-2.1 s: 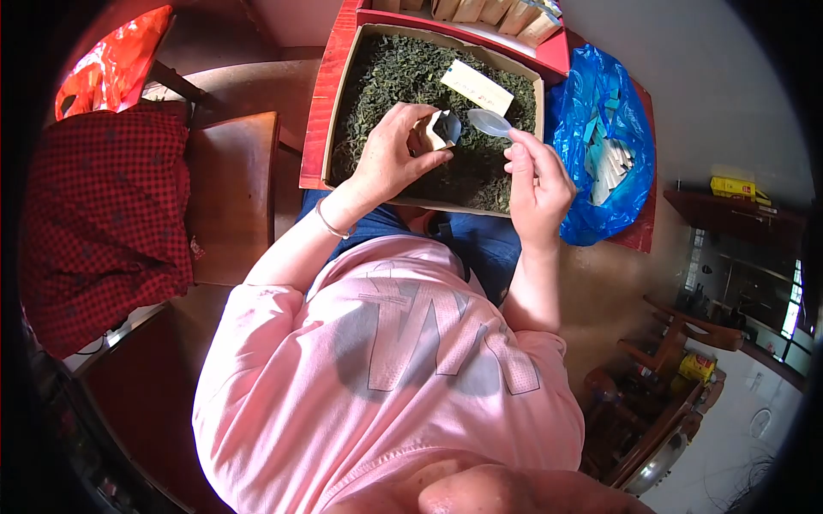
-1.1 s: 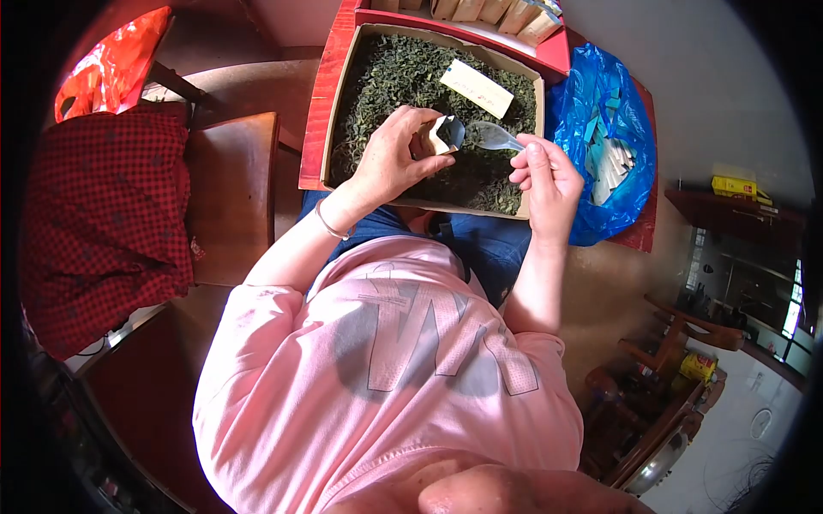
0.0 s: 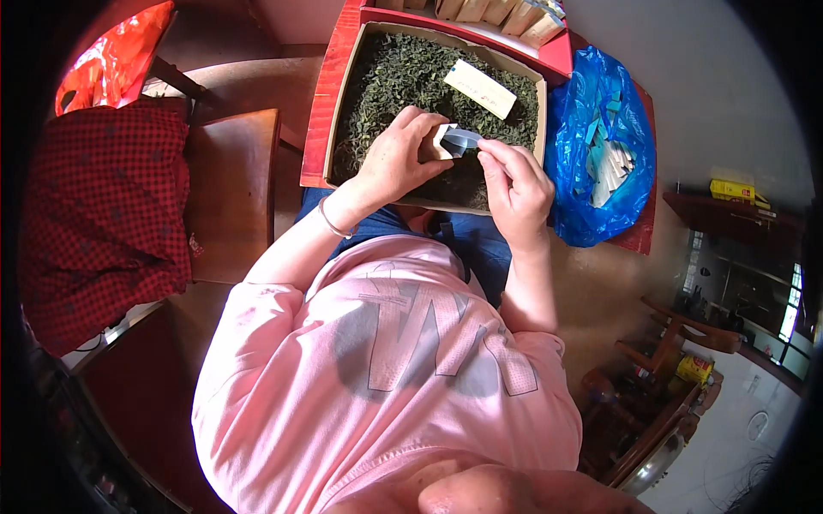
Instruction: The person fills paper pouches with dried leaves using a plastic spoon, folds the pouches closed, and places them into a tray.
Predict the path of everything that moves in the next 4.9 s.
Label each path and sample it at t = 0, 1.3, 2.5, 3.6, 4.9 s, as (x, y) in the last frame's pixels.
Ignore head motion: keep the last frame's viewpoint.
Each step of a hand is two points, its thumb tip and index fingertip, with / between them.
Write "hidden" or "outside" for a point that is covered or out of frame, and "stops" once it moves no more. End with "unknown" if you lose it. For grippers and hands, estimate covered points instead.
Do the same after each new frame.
clear plastic spoon: (467, 139) (456, 149) (494, 134) (477, 139) (451, 146)
right hand: (485, 153)/(487, 141) (468, 158)/(471, 150) (512, 147)/(510, 138) (494, 158)/(494, 144) (458, 161)/(459, 151)

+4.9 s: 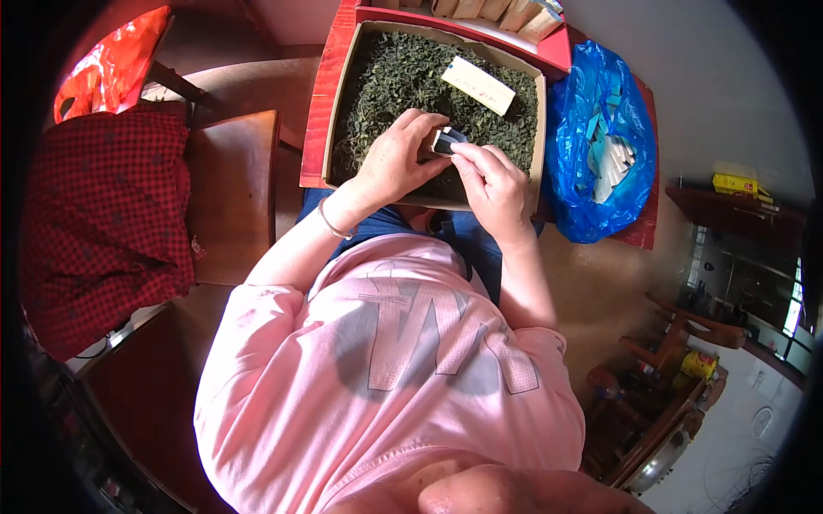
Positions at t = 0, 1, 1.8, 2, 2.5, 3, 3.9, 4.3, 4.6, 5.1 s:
clear plastic spoon: (449, 144) (506, 147) (495, 159) (498, 162) (499, 165) (492, 165) stops
tan paper pouch: (440, 141) (437, 142) (374, 59) (417, 8) (442, 3) (461, 25) (466, 9) (467, 8) (457, 1) (457, 1)
left hand: (443, 162)/(446, 122) (452, 165)/(444, 123) (408, 41)/(403, 36) outside outside (488, 31)/(504, 17) (511, 7)/outside (510, 2)/outside (523, 40)/(524, 26) (468, 114)/(492, 73)
right hand: (456, 159)/(457, 148) (529, 157)/(525, 147) (508, 170)/(509, 163) (506, 172)/(509, 166) (502, 180)/(505, 174) (497, 179)/(498, 175) unknown

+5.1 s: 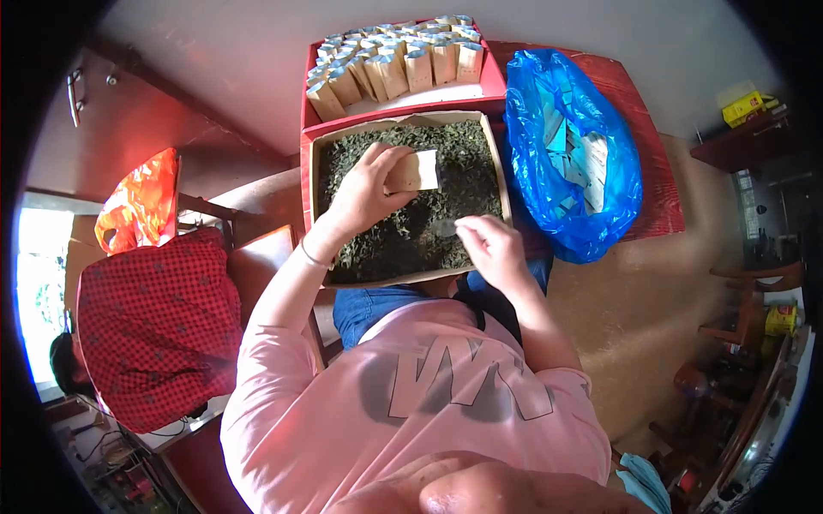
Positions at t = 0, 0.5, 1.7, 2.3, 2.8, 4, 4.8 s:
clear plastic spoon: (446, 227) (431, 223) hidden (423, 213) (427, 212) (399, 216) hidden
tan paper pouch: (411, 172) (395, 225) stops
left hand: (409, 193)/(410, 149) (396, 241)/(386, 203) (405, 242)/(381, 200) stops
right hand: (463, 230)/(461, 222) (457, 229)/(454, 219) (422, 244)/(417, 242) (447, 210)/(437, 204) (443, 218)/(439, 207) (420, 232)/(414, 218) (420, 248)/(416, 245)

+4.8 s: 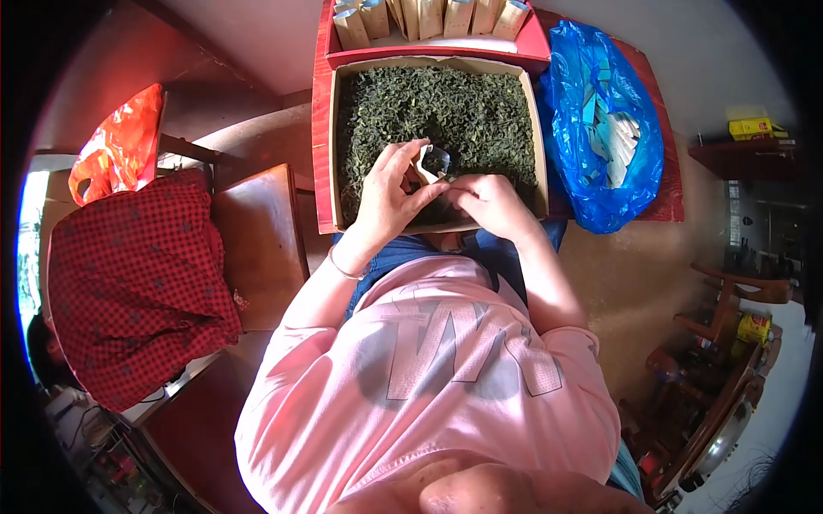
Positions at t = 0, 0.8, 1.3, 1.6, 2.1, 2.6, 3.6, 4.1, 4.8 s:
clear plastic spoon: hidden (445, 160) (468, 155) (469, 154) (471, 154) (426, 181) (443, 167) stops
tan paper pouch: (430, 164) (428, 171) (430, 166) (429, 166) (430, 170) (420, 180) (432, 175) stops
left hand: (445, 187)/(426, 141) (448, 191)/(429, 145) (444, 191)/(428, 145) (445, 190)/(428, 143) (446, 194)/(433, 147) (430, 191)/(430, 150) stops
right hand: (452, 196)/(446, 192) (468, 182)/(461, 167) (486, 161)/(483, 150) (456, 197)/(448, 193) (503, 155)/(494, 147) (436, 201)/(430, 191) (458, 179)/(460, 168) (450, 184)/(449, 174) (461, 171)/(459, 162)

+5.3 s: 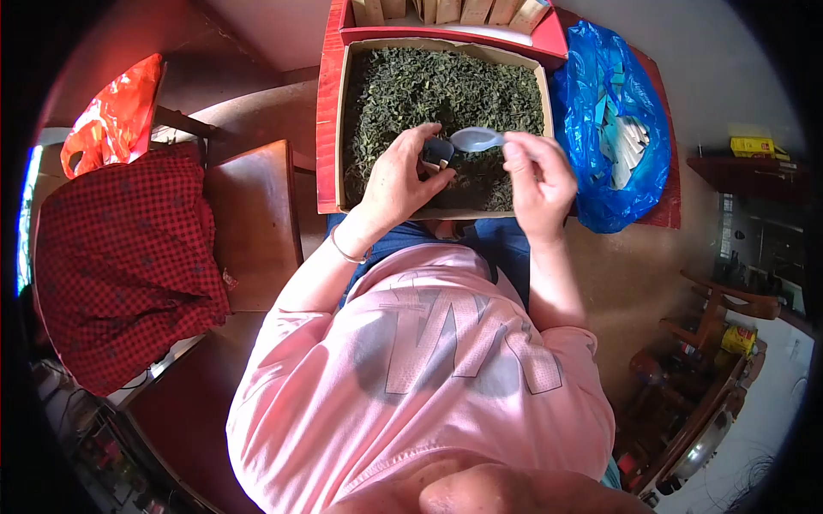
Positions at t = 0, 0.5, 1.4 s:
right hand: (507, 148)/(507, 137) (464, 174)/(463, 170) (509, 141)/(509, 131)

